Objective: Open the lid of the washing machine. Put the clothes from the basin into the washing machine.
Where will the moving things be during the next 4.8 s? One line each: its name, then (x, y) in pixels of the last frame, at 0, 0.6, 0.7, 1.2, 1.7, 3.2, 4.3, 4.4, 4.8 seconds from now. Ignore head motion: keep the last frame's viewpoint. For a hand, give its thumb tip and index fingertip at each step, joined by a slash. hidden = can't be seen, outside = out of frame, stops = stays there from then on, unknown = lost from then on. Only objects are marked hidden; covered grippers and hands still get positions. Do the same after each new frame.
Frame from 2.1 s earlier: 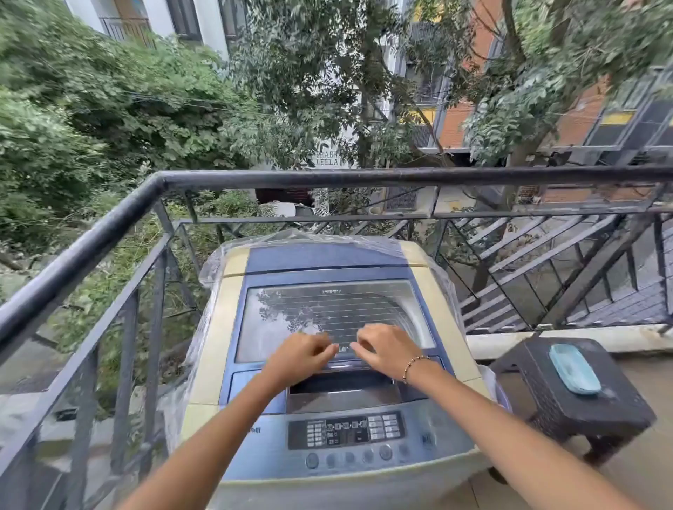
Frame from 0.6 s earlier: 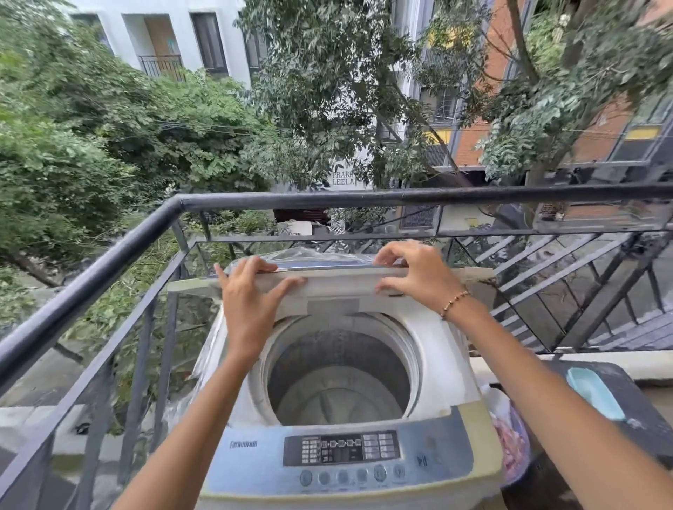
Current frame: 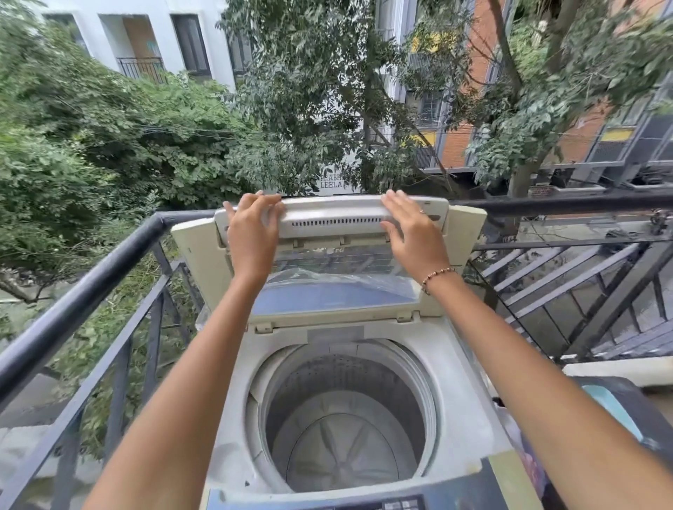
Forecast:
washing machine lid with window: (331, 256) (334, 256) (334, 257) (335, 254) (334, 255) (312, 256) stops
white towel: hidden hidden hidden hidden hidden (542, 388) (494, 412) (495, 409) (501, 409)
left hand: (281, 201)/(277, 195) (276, 196)/(277, 177) (275, 197)/(276, 177) (267, 209)/(274, 176) (272, 220)/(273, 181) (516, 352)/(507, 341) (468, 422)/(460, 428) (463, 422)/(467, 425) (464, 428)/(469, 430)
right hand: (385, 222)/(386, 194) (375, 198)/(376, 175) (376, 198)/(375, 175) (375, 197)/(375, 179) (378, 208)/(379, 182) (543, 353)/(538, 344) (497, 448)/(486, 435) (494, 431)/(492, 424) (486, 436)/(490, 413)

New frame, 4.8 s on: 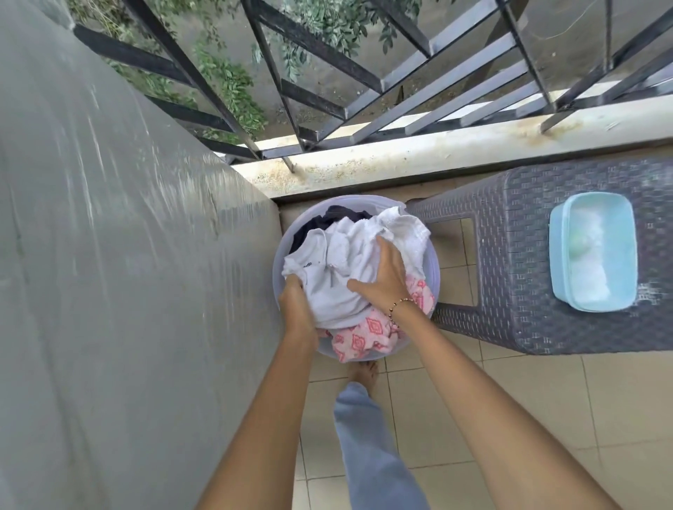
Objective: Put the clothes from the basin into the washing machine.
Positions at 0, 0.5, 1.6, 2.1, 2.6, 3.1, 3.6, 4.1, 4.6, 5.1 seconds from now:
white towel: (384, 240) (373, 240) (320, 228) (342, 263) (305, 176) hidden outside outside stops
pink patterned cloth: (373, 331) (373, 331) (373, 331) (373, 331) (373, 331) (373, 331) (373, 331) (373, 331) (373, 331) (388, 324)
left hand: (302, 278)/(320, 272) (295, 300)/(288, 299) (294, 209)/(322, 216) (296, 247)/(318, 259) unknown
right hand: (347, 281)/(375, 235) (344, 257)/(352, 259) (350, 284)/(357, 248) (367, 219)/(340, 225) (389, 144)/(308, 148) unknown

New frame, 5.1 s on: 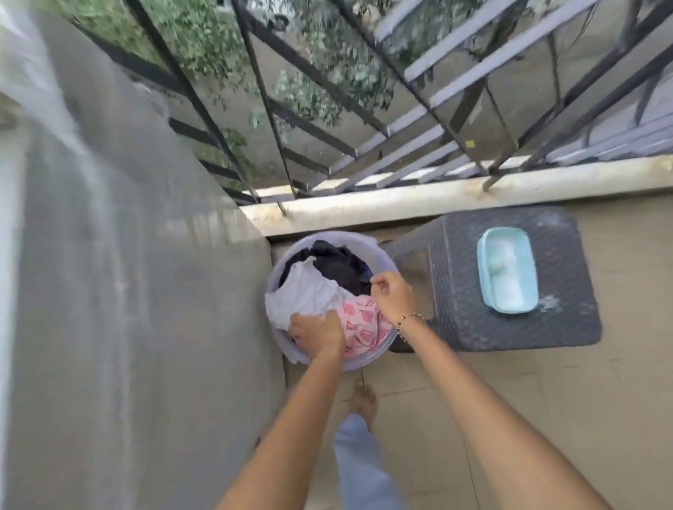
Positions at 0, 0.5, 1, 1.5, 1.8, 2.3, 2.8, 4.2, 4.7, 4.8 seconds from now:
pink patterned cloth: (360, 324) (344, 323) (334, 280) (340, 282) (26, 250) hidden outside (7, 363) stops
white garment: (303, 294) (303, 294) (303, 294) (303, 294) (303, 294) (303, 294) (303, 294) (303, 294) (303, 294) (325, 281)
left hand: (331, 307)/(303, 317) (324, 314)/(312, 312) (302, 293)/(319, 291) (288, 188)/(346, 215) unknown
right hand: (376, 287)/(371, 284) (351, 332)/(365, 301) (341, 282)/(355, 264) (370, 254)/(346, 243) (61, 152)/(203, 132) unknown

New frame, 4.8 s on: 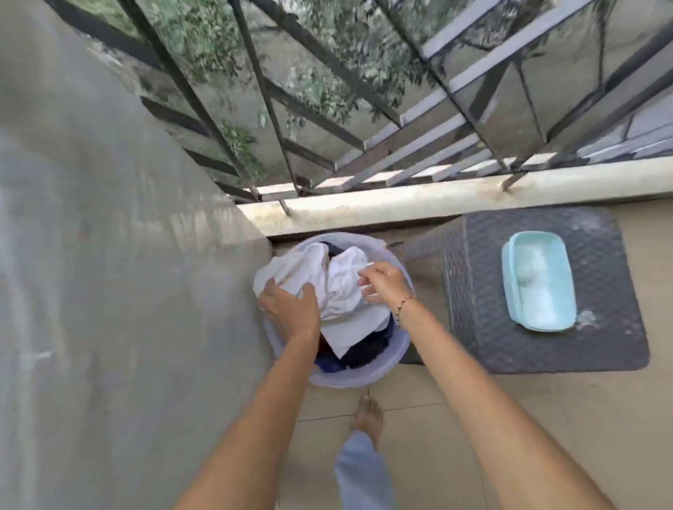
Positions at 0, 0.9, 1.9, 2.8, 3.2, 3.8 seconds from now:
white garment: (328, 289) (353, 299) outside (7, 408) stops
left hand: (306, 283)/(274, 278) (329, 277)/(335, 284) unknown
right hand: (361, 272)/(359, 279) (349, 263)/(357, 262) unknown

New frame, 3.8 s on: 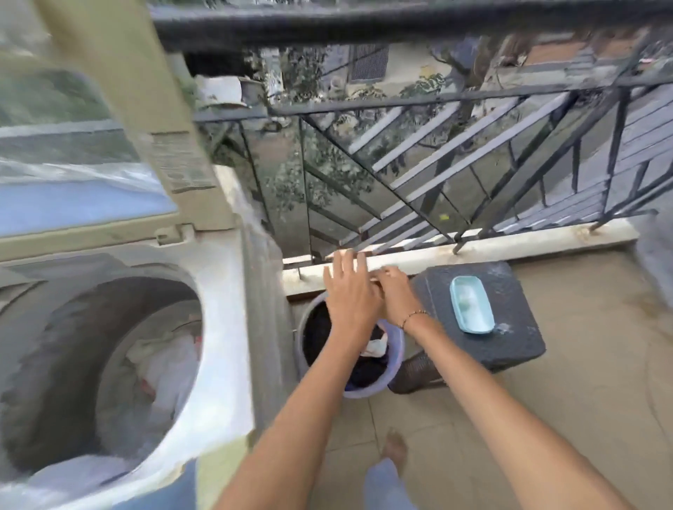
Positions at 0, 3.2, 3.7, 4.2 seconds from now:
plain dark grey garment: (326, 336) hidden outside (20, 352)

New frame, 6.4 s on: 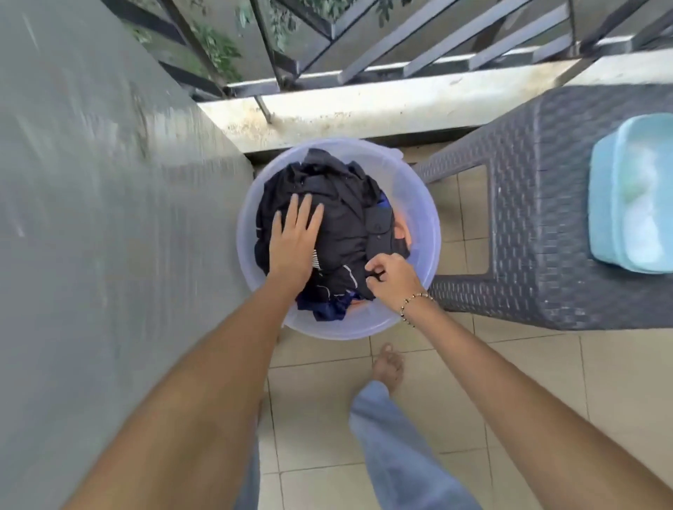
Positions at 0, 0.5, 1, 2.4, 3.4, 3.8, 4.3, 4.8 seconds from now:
black shirt with white print: (334, 247) (335, 257) (338, 269) hidden outside outside outside hidden
left hand: (303, 245)/(315, 199) (335, 235)/(328, 248) (320, 238)/(293, 244) unknown
right hand: (369, 280)/(366, 272) (361, 228)/(369, 236) (356, 229)/(339, 237) unknown

